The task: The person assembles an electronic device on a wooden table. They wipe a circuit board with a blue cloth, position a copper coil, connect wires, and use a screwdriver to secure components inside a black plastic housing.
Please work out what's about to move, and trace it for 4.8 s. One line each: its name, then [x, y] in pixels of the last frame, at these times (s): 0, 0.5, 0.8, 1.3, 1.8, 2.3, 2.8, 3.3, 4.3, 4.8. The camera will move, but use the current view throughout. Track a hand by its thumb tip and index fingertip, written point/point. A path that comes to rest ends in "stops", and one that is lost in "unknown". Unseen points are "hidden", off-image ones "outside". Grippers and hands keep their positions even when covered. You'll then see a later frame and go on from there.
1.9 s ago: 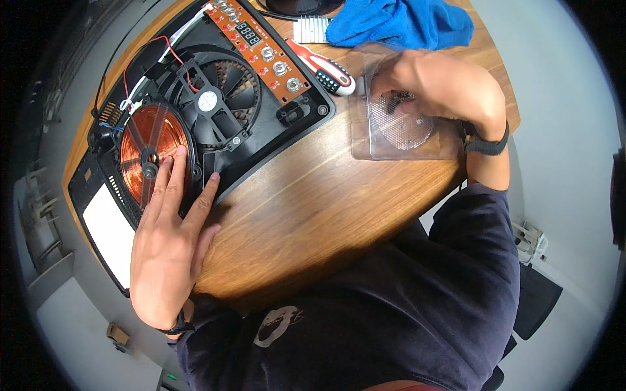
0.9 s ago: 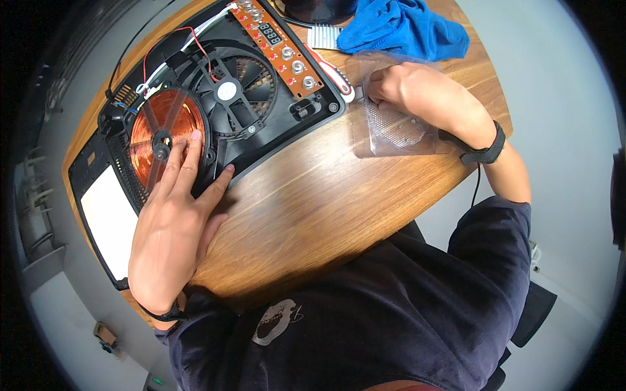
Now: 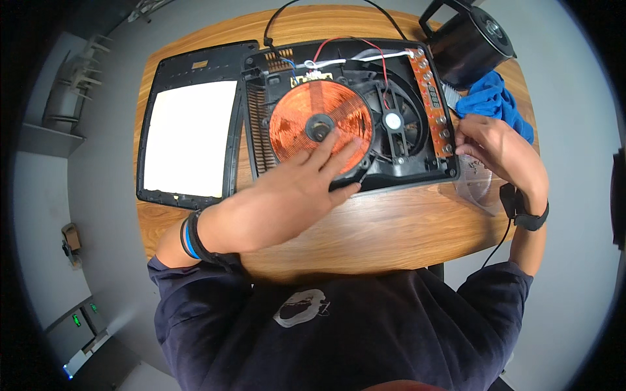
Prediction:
red and white screwdriver: hidden hidden hidden hidden [456, 110] [457, 102] [473, 76] [406, 122] stops
small metal screw: hidden [353, 124] hidden hidden hidden hidden hidden [320, 102] [319, 105] [318, 100]
left hand: [315, 202]/[354, 182] [338, 134]/[349, 101] [339, 124]/[339, 115] [320, 111]/[314, 107] [312, 109]/[310, 101] [295, 97]/[286, 95] [298, 93]/[295, 85] [308, 105]/[305, 94] [307, 110]/[309, 99] [311, 104]/[311, 85]
right hand: [462, 151]/[468, 142] [364, 134]/[371, 114] [355, 130]/[355, 105] [457, 124]/[458, 110] [457, 128]/[448, 93] [458, 115]/[451, 92] [472, 92]/[480, 82] [413, 141]/[420, 121] [415, 147]/[412, 114] [406, 142]/[416, 119]

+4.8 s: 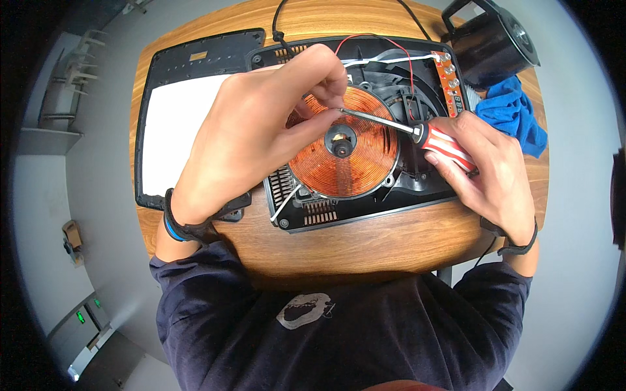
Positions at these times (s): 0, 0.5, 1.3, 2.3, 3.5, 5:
round copper induction coil: [341, 141] [341, 141] [344, 143] [380, 165] [347, 152] [347, 152]
red and white screwdriver: [430, 138] [433, 132] [415, 81] [415, 75] [418, 95] [405, 111]
small metal screw: [340, 109] [352, 103] hidden [347, 59] [322, 75] [319, 106]
left hand: [332, 113]/[333, 92] [323, 118]/[325, 70] [324, 129]/[319, 87] [346, 195]/[391, 165] [316, 89]/[315, 85] [313, 109]/[306, 108]
right hand: [432, 159]/[444, 134] [435, 154]/[440, 123] [424, 95]/[428, 71] [420, 90]/[426, 67] [423, 119]/[423, 85] [422, 137]/[419, 96]

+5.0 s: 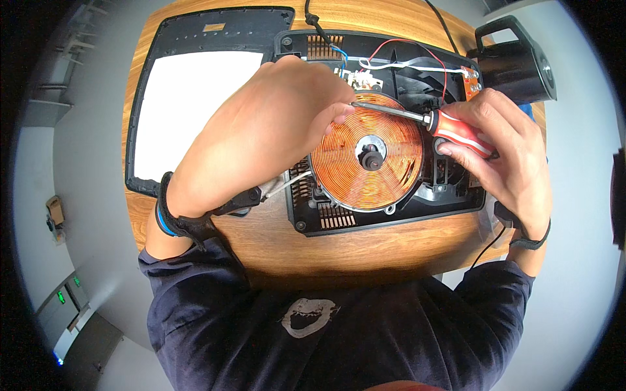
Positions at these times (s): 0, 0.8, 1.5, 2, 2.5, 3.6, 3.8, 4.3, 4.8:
red and white screwdriver: [438, 123] [438, 125] [473, 139] [479, 150] [478, 146] [479, 142] [479, 144] [484, 148] [502, 146]
left hand: [347, 105]/[336, 102] [347, 116]/[353, 92] [338, 186]/[377, 148] [365, 149]/[390, 135] [358, 148]/[370, 135] [357, 188]/[427, 164] [334, 199]/[421, 166] [316, 182]/[415, 162] [341, 191]/[440, 121]
right hand: [450, 151]/[455, 112] [446, 145]/[452, 117] [476, 159]/[482, 136] [481, 167]/[487, 147] [481, 164]/[487, 143] [482, 163]/[487, 142] [482, 165]/[487, 144] [484, 167]/[489, 147] [496, 160]/[503, 145]

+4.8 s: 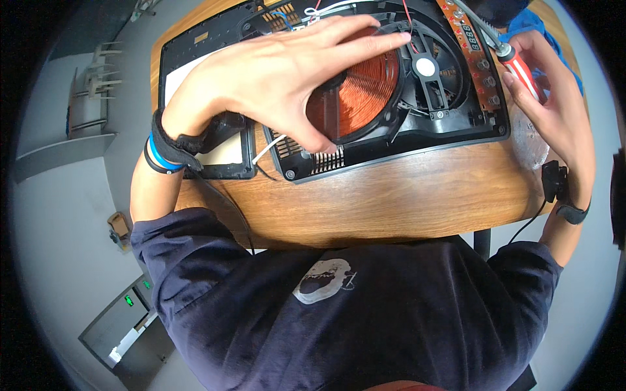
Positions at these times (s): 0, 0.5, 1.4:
round copper induction coil: [348, 86] [324, 53] [290, 77]
red and white screwdriver: [510, 58] [530, 68] [452, 72]
left hand: [325, 134]/[401, 35] [310, 129]/outside [281, 146]/outside
right hand: [508, 75]/[512, 57] [526, 86]/[532, 67] [476, 86]/[461, 54]

